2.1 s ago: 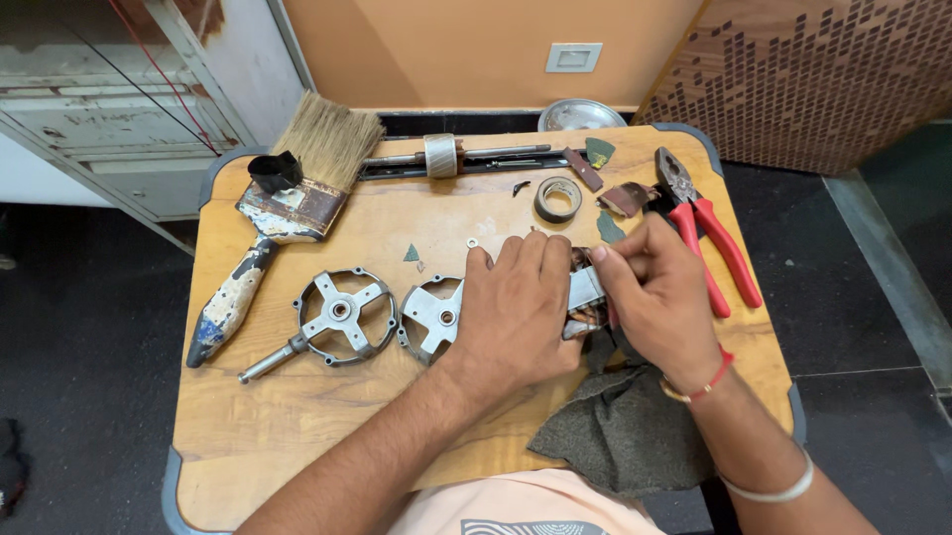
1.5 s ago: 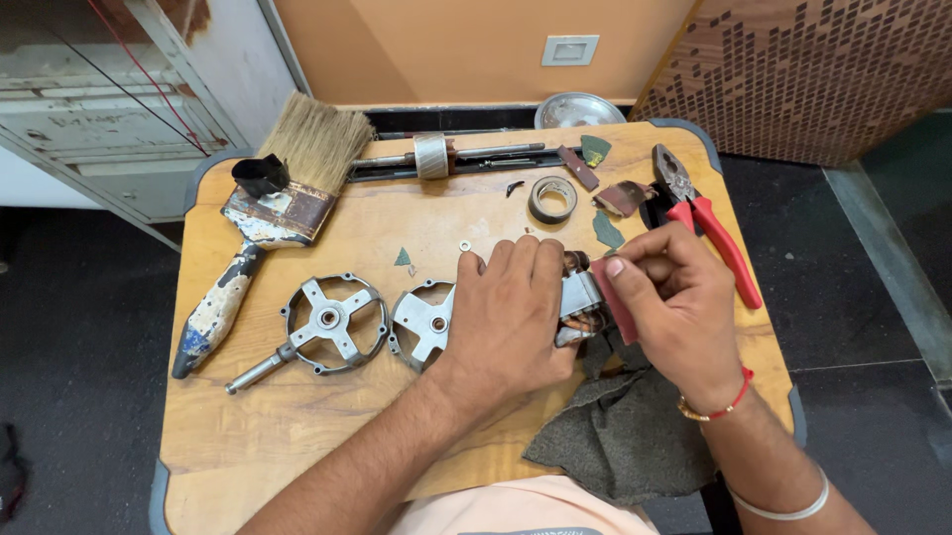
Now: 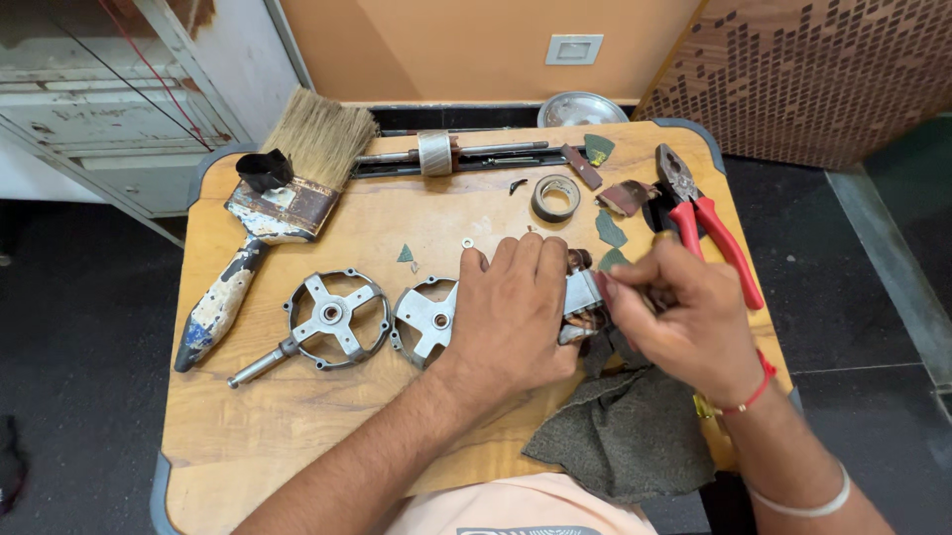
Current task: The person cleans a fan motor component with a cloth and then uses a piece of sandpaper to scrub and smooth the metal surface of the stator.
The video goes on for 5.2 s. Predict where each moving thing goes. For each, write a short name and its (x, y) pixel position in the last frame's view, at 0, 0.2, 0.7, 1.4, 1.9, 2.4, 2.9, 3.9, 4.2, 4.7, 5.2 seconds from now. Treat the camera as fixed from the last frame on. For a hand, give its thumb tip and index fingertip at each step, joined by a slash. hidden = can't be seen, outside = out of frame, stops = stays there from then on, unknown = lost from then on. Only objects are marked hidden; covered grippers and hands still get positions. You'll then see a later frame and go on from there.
red sandpaper piece: (604, 287) (584, 249) (613, 303) (571, 254) (601, 281) (591, 271) (605, 227) (625, 295) (623, 295) (627, 291) (654, 314)
left hand: (564, 336)/(553, 265) (567, 341)/(552, 265) (560, 341)/(553, 264) (567, 338)/(555, 262) (565, 346)/(552, 266) (562, 342)/(553, 262) (574, 344)/(553, 261) (582, 346)/(544, 254) (574, 354)/(536, 242) (556, 355)/(561, 253) (554, 357)/(544, 241)
right hand: (609, 285)/(623, 288) (594, 247)/(610, 248) (618, 274)/(618, 273) (576, 259)/(595, 259) (615, 281)/(629, 284) (600, 274)/(617, 276) (607, 173)/(626, 181) (632, 254)/(627, 271) (628, 253)/(627, 265) (642, 249)/(655, 253) (651, 279)/(671, 279)

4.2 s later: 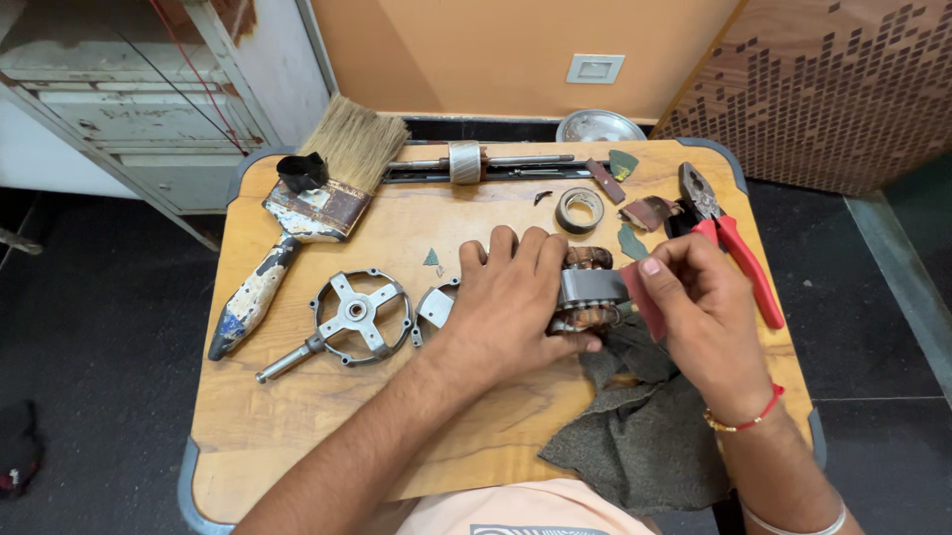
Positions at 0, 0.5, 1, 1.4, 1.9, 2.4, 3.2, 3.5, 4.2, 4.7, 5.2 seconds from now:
motor stator with copper windings: (589, 287) (597, 299) (585, 289) (581, 283) (573, 285) (583, 283) (605, 293) (604, 274) (574, 224) (599, 287) (590, 286)
red sandpaper piece: (643, 299) (650, 294) (674, 319) (684, 249) stops
dark grey cloth: (637, 431) (637, 431) (637, 431) (623, 446) (640, 448) (641, 449) (655, 454) (651, 438) (665, 427) stops
left hand: (593, 355)/(559, 246) (575, 356)/(584, 257) (573, 357)/(567, 245) (567, 352)/(564, 242) (559, 355)/(563, 240) (549, 337)/(565, 243) (578, 324)/(595, 258) (589, 326)/(587, 252) (588, 276)/(565, 172) (583, 341)/(584, 237) (569, 341)/(572, 242)
right hand: (648, 260)/(646, 271) (663, 255)/(675, 259) (670, 285)/(689, 286) (598, 405)/(623, 331) (614, 301)/(613, 278) (653, 317)/(649, 304) (635, 319)/(636, 299) (639, 260)/(638, 250) (644, 322)/(663, 269) (630, 325)/(637, 262) (619, 333)/(628, 266)

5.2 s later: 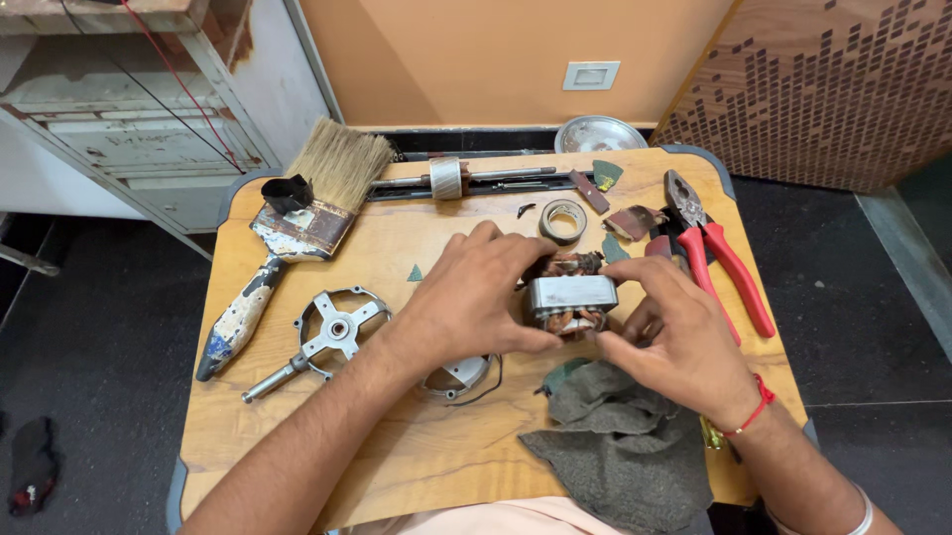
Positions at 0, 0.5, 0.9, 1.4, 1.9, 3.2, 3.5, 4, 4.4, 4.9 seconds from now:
motor stator with copper windings: (571, 294) (569, 291) (563, 295) (556, 291) (557, 282) (562, 290) (546, 279) (565, 291) (567, 292) (552, 285)
dark grey cloth: (622, 443) (622, 443) (595, 364) (574, 362) (564, 362) (582, 372) (544, 374) (604, 359) (657, 391) (526, 367)
left hand: (550, 351)/(550, 250) (543, 346)/(541, 243) (545, 352)/(533, 257) (537, 350)/(527, 259) (539, 343)/(522, 257) (543, 353)/(527, 255) (535, 354)/(526, 263) (542, 350)/(529, 262) (542, 353)/(527, 260) (525, 330)/(530, 265)
right hand: (603, 341)/(609, 273) (647, 447)/(644, 368) (646, 314)/(646, 286) (638, 317)/(603, 281) (629, 312)/(600, 285) (637, 305)/(604, 292) (561, 315)/(540, 302) (686, 295)/(662, 277) (722, 282)/(717, 277) (578, 335)/(532, 309)

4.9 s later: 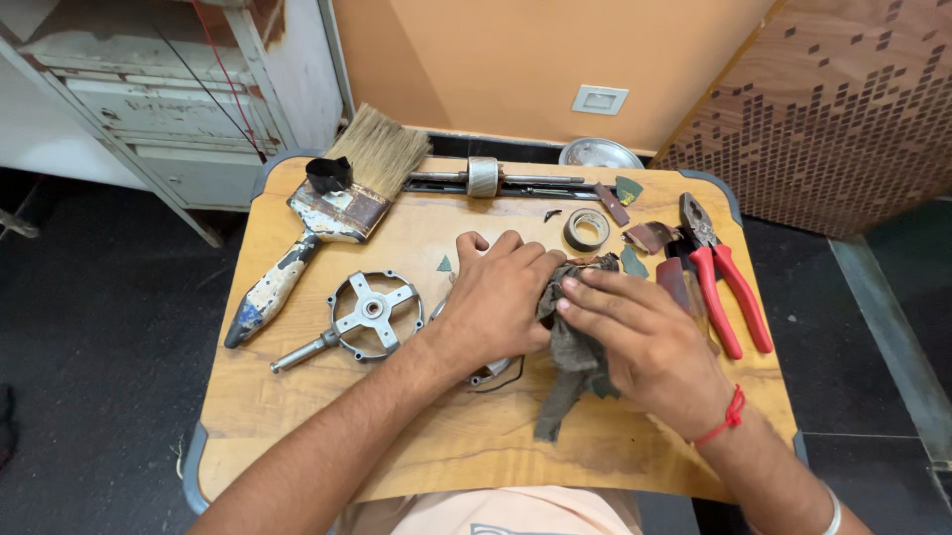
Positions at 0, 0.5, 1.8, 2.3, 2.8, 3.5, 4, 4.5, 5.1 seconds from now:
motor stator with copper windings: (577, 285) (574, 293) (590, 294) (594, 296) (583, 290) (584, 289) (585, 288) (574, 290) (574, 290)
red sandpaper piece: (671, 278) (671, 278) (670, 289) (689, 305) hidden hidden (658, 354) stops
dark grey cloth: (576, 349) (602, 350) (629, 437) stops
green sandpaper piece: (602, 385) (602, 385) (602, 385) (602, 385) (602, 385) (619, 366) (635, 283) (584, 260) (579, 272)
left hand: (547, 326)/(557, 265) (565, 349)/(553, 267) (566, 349)/(556, 265) (581, 357)/(553, 269) (597, 354)/(531, 280) (593, 353)/(537, 272) (589, 349)/(542, 264) (584, 350)/(555, 261) (584, 353)/(555, 263)
right hand: (603, 332)/(565, 303) (641, 333)/(605, 288) (669, 280)/(682, 260) (693, 271)/(703, 278) (636, 322)/(658, 321) (617, 373)/(622, 353) (648, 291)/(631, 265) (607, 237)/(620, 242) (603, 253)/(621, 249)

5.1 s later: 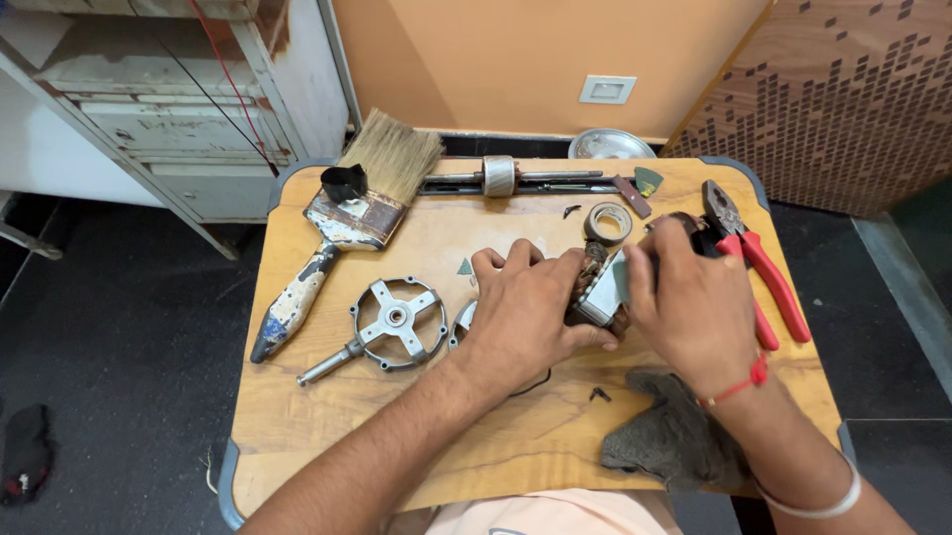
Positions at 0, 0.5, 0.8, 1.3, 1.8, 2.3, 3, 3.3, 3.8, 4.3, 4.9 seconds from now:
motor stator with copper windings: (601, 290) (597, 290) (593, 293) (592, 295) (605, 291) (615, 285) (621, 270) stops
green sandpaper piece: (620, 276) (634, 296) (638, 279) (632, 291) (628, 268) (662, 302) (656, 306) (650, 290) (651, 333) (672, 355) (697, 320)
left hand: (615, 354)/(579, 263) (614, 352)/(578, 257) (615, 357)/(577, 259) (611, 354)/(581, 262) (613, 356)/(577, 265) (664, 364)/(619, 327) (638, 311)/(651, 310) (616, 279)/(628, 290) (621, 286)/(633, 301) (509, 186)/(526, 221) (570, 247)/(558, 247)
right hand: (630, 251)/(648, 246) (612, 268)/(638, 273) (610, 256)/(634, 264) (614, 271)/(634, 284) (632, 238)/(649, 246) (681, 259)/(670, 280) (679, 300)/(635, 272) (663, 298)/(669, 263) (665, 329)/(692, 340) (687, 355)/(708, 364) (718, 308)/(727, 330)

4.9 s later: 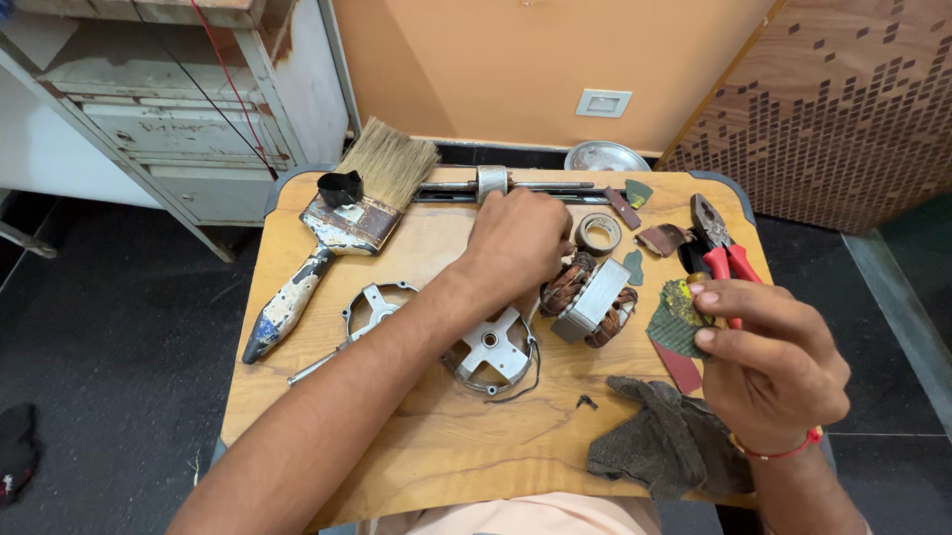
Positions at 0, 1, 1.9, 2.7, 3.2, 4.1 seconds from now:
green sandpaper piece: (680, 318) (660, 328) (658, 315) (637, 284) (624, 281) (625, 285)
left hand: (562, 249)/(550, 249) (648, 313)/(643, 290) (589, 185)/(583, 178) (618, 359)/(561, 272) (600, 349)/(577, 258) (595, 359)/(589, 264)
right hand: (702, 308)/(710, 330) (681, 308)/(696, 327) (683, 303)/(690, 323) (652, 267)/(642, 264) (633, 271)/(631, 256) (634, 279)/(638, 271)

